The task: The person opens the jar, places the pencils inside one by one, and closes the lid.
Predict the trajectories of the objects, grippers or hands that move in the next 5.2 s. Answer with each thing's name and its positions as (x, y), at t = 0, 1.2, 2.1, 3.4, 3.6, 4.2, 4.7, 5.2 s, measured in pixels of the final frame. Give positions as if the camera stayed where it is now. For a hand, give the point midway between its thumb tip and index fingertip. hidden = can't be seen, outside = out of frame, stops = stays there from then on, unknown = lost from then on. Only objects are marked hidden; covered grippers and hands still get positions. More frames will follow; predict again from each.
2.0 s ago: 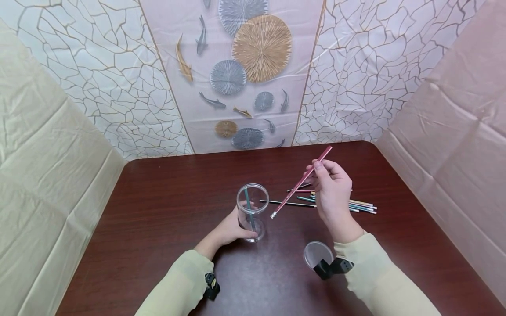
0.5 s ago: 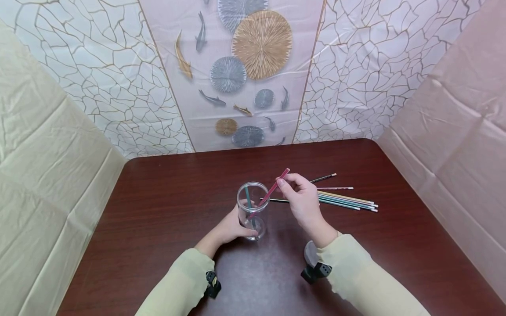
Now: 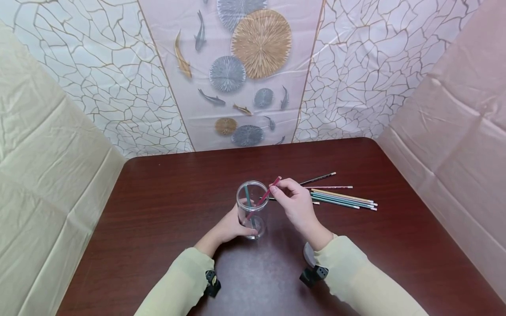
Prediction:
black striped pencil: (273, 199) (273, 199) (273, 199) (294, 198) (294, 195) (294, 191) (300, 190) (304, 182)
right hand: (275, 187) (298, 189) (282, 194) (282, 203) (283, 198) (287, 182) (293, 170) (300, 159)

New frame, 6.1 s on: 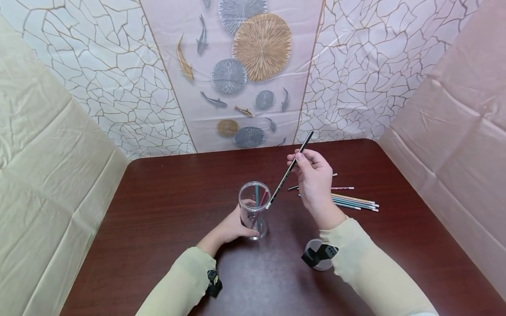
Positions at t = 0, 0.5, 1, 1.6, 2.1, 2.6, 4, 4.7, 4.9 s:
black striped pencil: (290, 169) (288, 169) (272, 183) (269, 190) (265, 195) (260, 206) (265, 207) stops
right hand: (302, 152) (300, 151) (285, 169) (279, 174) (275, 175) (274, 179) (303, 182) (304, 185) (310, 189)

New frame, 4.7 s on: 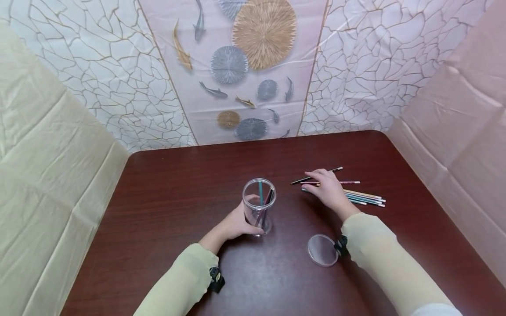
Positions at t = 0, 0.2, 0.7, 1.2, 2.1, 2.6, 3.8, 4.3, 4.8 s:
teal pencil: (349, 200) (349, 200) (349, 200) (332, 194) (332, 199) (325, 189) (308, 180) (302, 174) (299, 169)
right hand: (308, 180) (314, 185) (319, 191) (320, 193) (319, 193) (318, 181) (319, 159) (324, 152) (321, 149)

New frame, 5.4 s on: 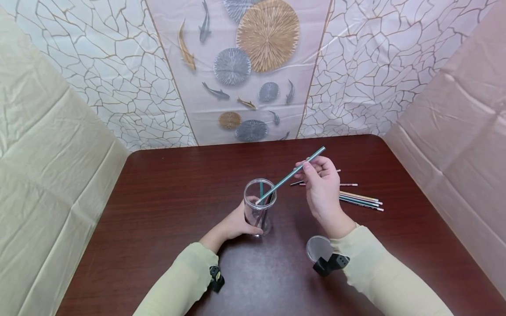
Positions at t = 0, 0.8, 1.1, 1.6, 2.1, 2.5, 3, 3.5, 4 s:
teal pencil: (290, 176) (282, 185) (277, 190) (273, 196) (267, 201) (265, 201) (262, 211) stops
right hand: (310, 161) (302, 173) (298, 180) (294, 188) (285, 197) (281, 198) (296, 194) (300, 194) (308, 197)

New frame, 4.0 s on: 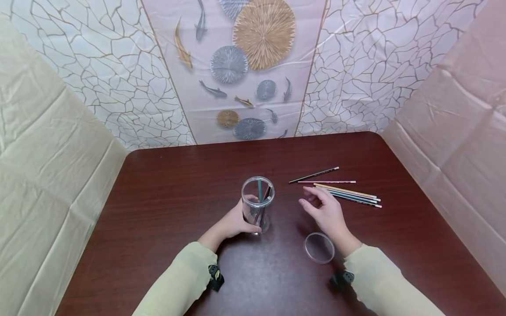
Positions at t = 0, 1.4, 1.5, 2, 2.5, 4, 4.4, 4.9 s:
black striped pencil: (349, 200) (349, 200) (349, 197) (348, 199) (345, 206) (307, 174) (306, 175) (304, 169)
right hand: (306, 195) (334, 193) (334, 195) (333, 199) (329, 204) (311, 170) (316, 161) (324, 154)

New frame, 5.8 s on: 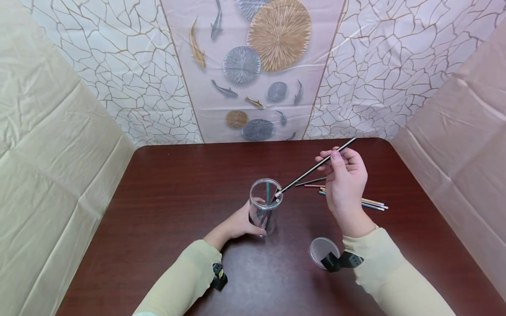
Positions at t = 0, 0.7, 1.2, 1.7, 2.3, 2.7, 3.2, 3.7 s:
black striped pencil: (315, 167) (298, 177) (289, 186) (283, 190) (275, 196) (273, 198) (259, 195) (259, 195)
right hand: (338, 150) (318, 165) (306, 175) (302, 176) (294, 179) (289, 182) (298, 181) (321, 181)

